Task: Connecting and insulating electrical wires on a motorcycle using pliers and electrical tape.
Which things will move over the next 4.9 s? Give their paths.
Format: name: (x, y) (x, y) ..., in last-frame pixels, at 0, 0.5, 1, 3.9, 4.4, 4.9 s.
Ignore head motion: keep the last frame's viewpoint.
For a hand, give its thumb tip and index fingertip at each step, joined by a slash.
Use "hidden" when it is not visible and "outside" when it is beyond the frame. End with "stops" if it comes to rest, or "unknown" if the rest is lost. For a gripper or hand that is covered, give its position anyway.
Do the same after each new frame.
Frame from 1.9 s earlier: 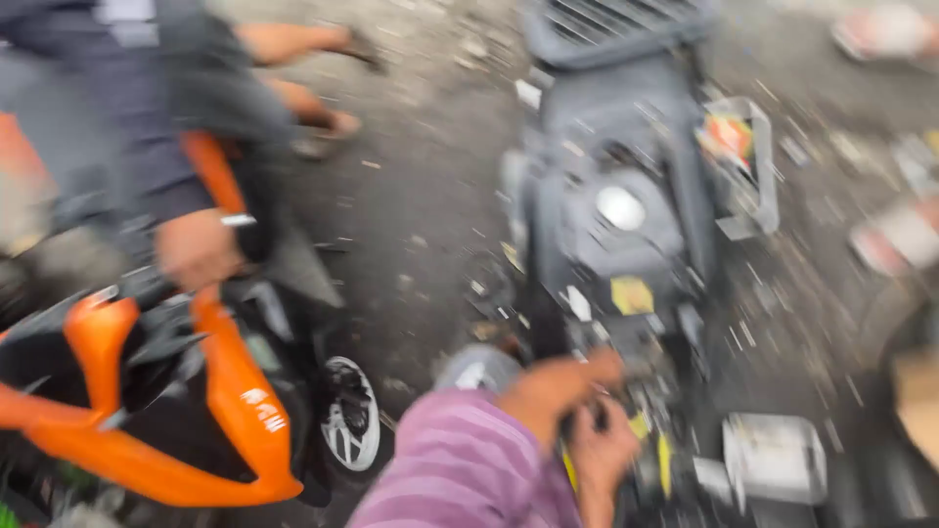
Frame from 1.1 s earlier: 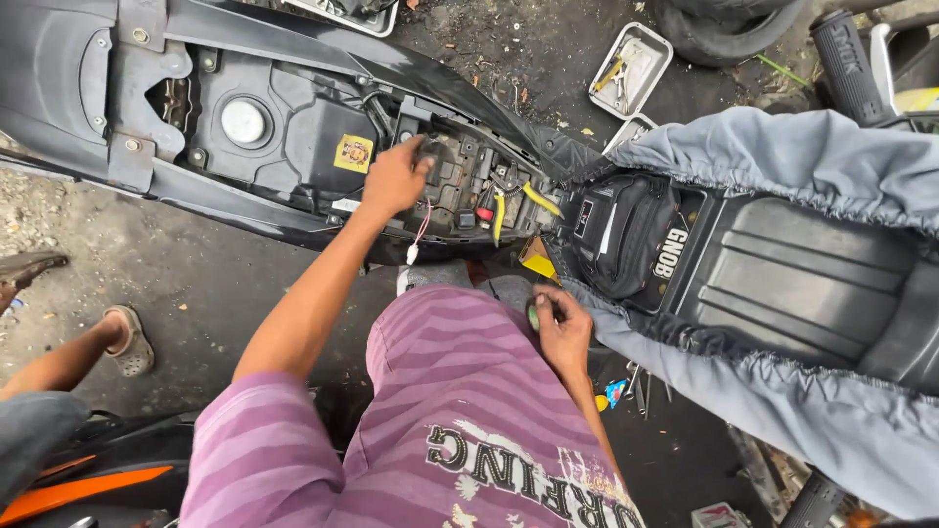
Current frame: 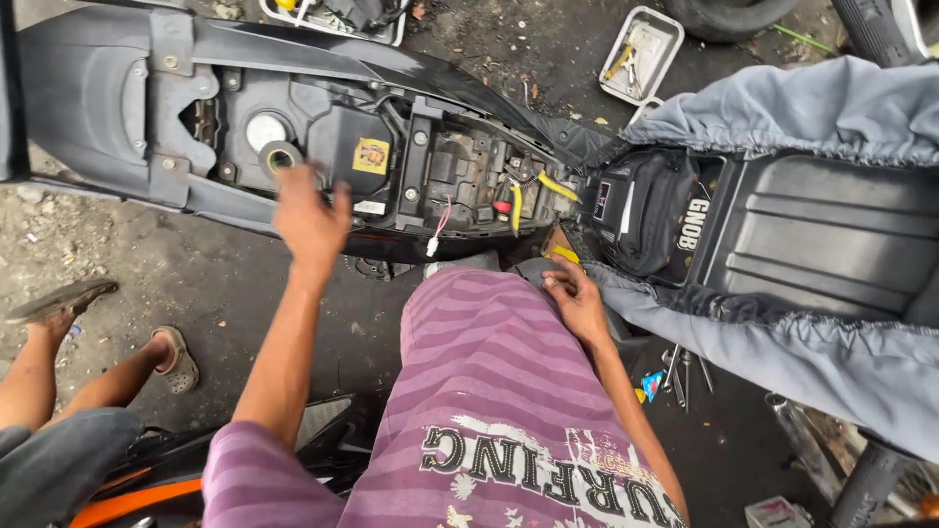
pink wire with white connector: (439, 229) (444, 210) (426, 233) (441, 237) (482, 249) (477, 241)
left hand: (354, 196)/(329, 173) (435, 222)/(432, 218) (428, 247)/(423, 239) (446, 234)/(443, 236) (482, 265)/(479, 258) (473, 260)/(475, 255)
right hand: (550, 281)/(553, 254) (547, 296)/(552, 275) (575, 318)/(577, 317) (559, 254)/(560, 249) (531, 253)/(538, 242) (535, 247)/(539, 239)

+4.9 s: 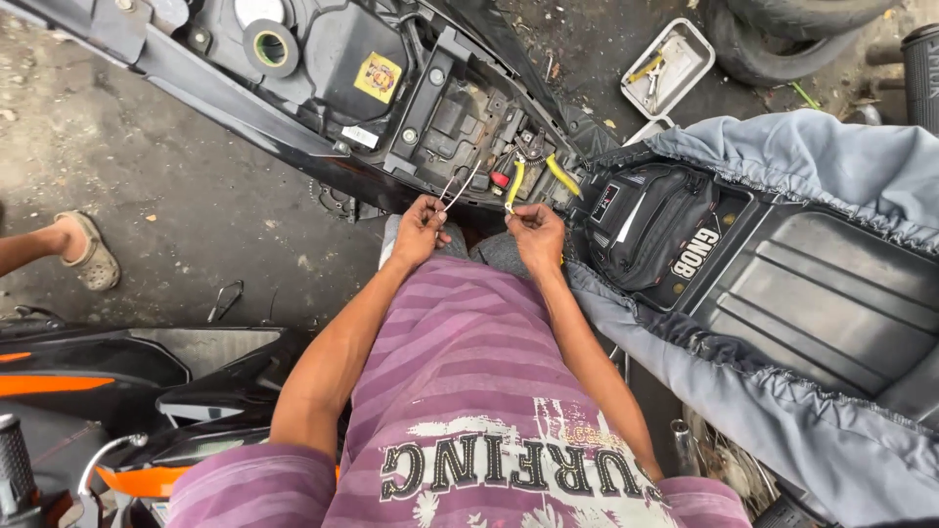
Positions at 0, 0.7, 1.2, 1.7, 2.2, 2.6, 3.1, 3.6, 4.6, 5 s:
yellow-handled pliers: (534, 166) (534, 166) (534, 166) (534, 166) (534, 166) (545, 171) (491, 190) (501, 187) (499, 197) (504, 199)
pink wire with white connector: (452, 195) (442, 219) (435, 207) (431, 207) (464, 190) (438, 170) (468, 171) (480, 174) (473, 180) (474, 179)
small brass ring terminal: (511, 211) (366, 89) (311, 44) stops
left hand: (443, 213)/(446, 209) (436, 235)/(442, 225) (420, 222)/(427, 208) (420, 226)/(427, 213) (457, 200)/(459, 194) (439, 183)/(448, 168) (464, 176)/(470, 184) (479, 179)/(484, 187) (488, 189)/(472, 197) (490, 188)/(464, 198)
right hand: (510, 217)/(516, 210) (369, 100)/(370, 91) (404, 106)/(410, 87) (446, 191)/(449, 187) (460, 187)/(465, 187) (505, 175)/(543, 127) (480, 201)/(475, 174) (497, 202)/(488, 178) (492, 204)/(479, 183) (488, 204)/(480, 192)

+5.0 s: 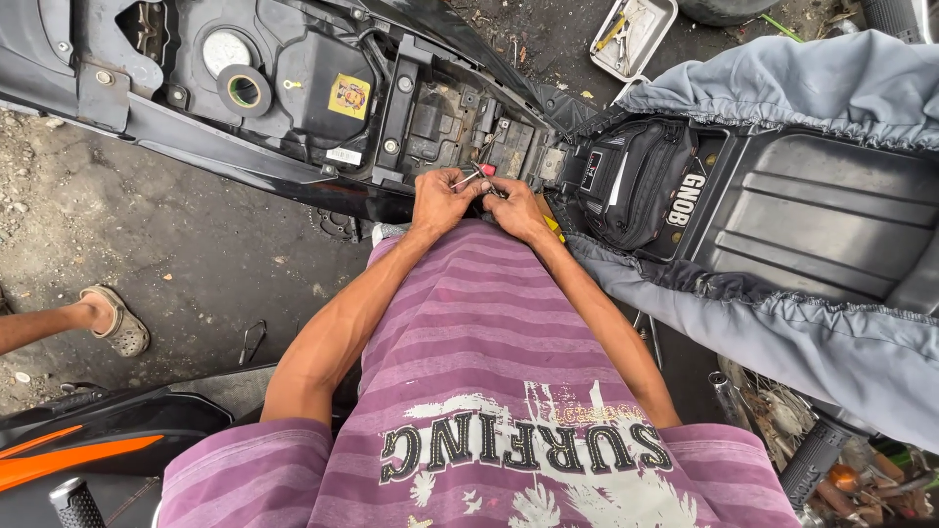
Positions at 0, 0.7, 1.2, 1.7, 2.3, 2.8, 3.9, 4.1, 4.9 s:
yellow-handled pliers: (499, 192) (500, 190) (498, 186) (501, 193) (569, 156) (561, 121) (490, 180) stops
pink wire with white connector: (467, 179) (466, 177) (470, 176) (470, 180) (411, 169) (427, 155) (455, 187) (455, 184) (456, 193)
small brass ring terminal: (292, 84) (292, 84) (292, 84) (292, 84) (292, 84) (292, 84) hidden hidden (458, 144)
left hand: (483, 185)/(460, 199) (477, 171)/(480, 171) (478, 172)/(481, 175) (489, 194)/(478, 188) (447, 174)/(418, 195) (427, 166)/(443, 162) (296, 79)/(290, 70) (373, 100)/(370, 90) (461, 154)/(456, 138)
right hand: (484, 200)/(474, 190) (495, 206)/(482, 194) (494, 210)/(482, 194) (486, 192)/(474, 179) (563, 144)/(559, 128) (534, 94)/(529, 79) (467, 152)/(471, 145) (465, 146)/(474, 145) (459, 159)/(467, 152)

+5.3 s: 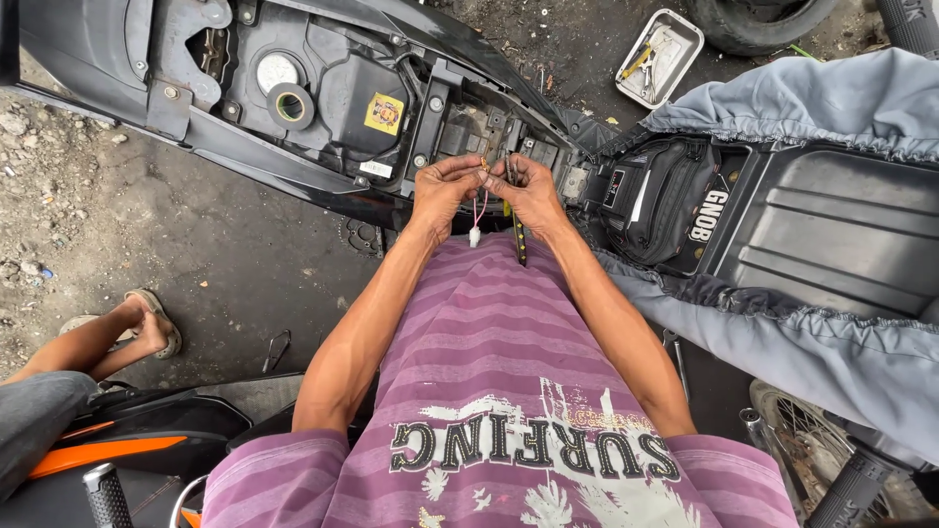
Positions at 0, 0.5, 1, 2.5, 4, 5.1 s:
yellow-handled pliers: (514, 202) (517, 202) (532, 198) (513, 196) (513, 199) (513, 204)
pink wire with white connector: (478, 210) (479, 211) (493, 178) (477, 182) (482, 189) (483, 191)
small brass ring terminal: (484, 164) (490, 169) (493, 170) (490, 176) (493, 187) (493, 188)
left hand: (488, 174)/(480, 160) (491, 174)/(484, 163) (489, 176)/(490, 162) (487, 179)/(491, 180) (493, 187)/(496, 189) (490, 187)/(492, 192)
right hand: (480, 176)/(491, 170) (484, 177)/(495, 173) (503, 169)/(507, 164) (500, 200)/(498, 184) (496, 204)/(502, 195) (492, 208)/(500, 196)

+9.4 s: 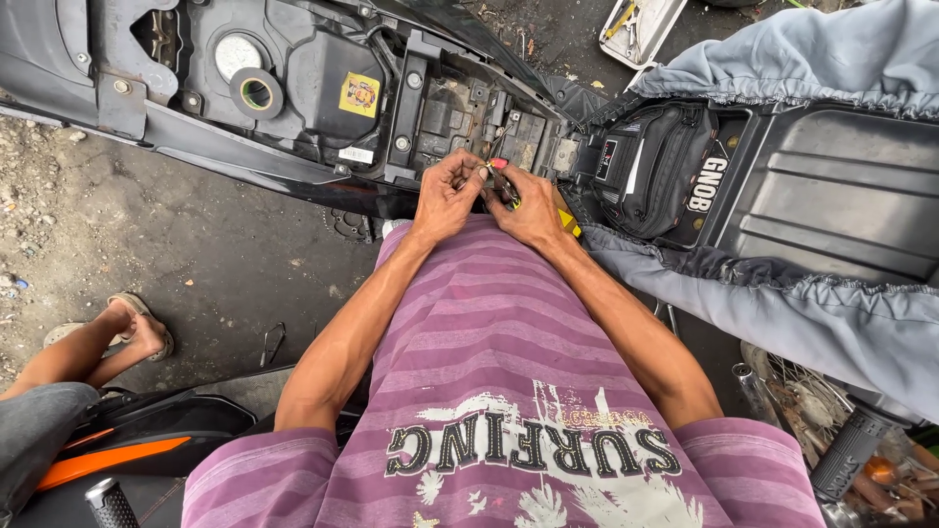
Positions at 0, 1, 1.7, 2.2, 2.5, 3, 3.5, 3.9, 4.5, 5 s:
yellow-handled pliers: (503, 188) (523, 191) (532, 186) (548, 176) (539, 192) (514, 207) (470, 242) (497, 283) (518, 252) (522, 244)
pink wire with white connector: (474, 172) (477, 167) (486, 182) (488, 174) (487, 181) (465, 194) (433, 233) (460, 235) (485, 211) (486, 208)
left hand: (485, 168)/(490, 173) (479, 166)/(485, 167) (505, 186)/(505, 172) (505, 179)/(500, 170) (505, 187)/(502, 182) (484, 212)/(474, 210) (431, 273)/(434, 274) (463, 290)/(469, 289) (492, 250)/(495, 252) (493, 246)/(496, 248)
right hand: (486, 196)/(491, 181) (499, 187)/(500, 165) (506, 190)/(505, 161) (511, 168)/(524, 154) (515, 179)/(514, 166) (479, 209)/(492, 179) (457, 267)/(444, 253) (486, 293)/(476, 283) (502, 258)/(488, 245) (505, 251)/(491, 236)

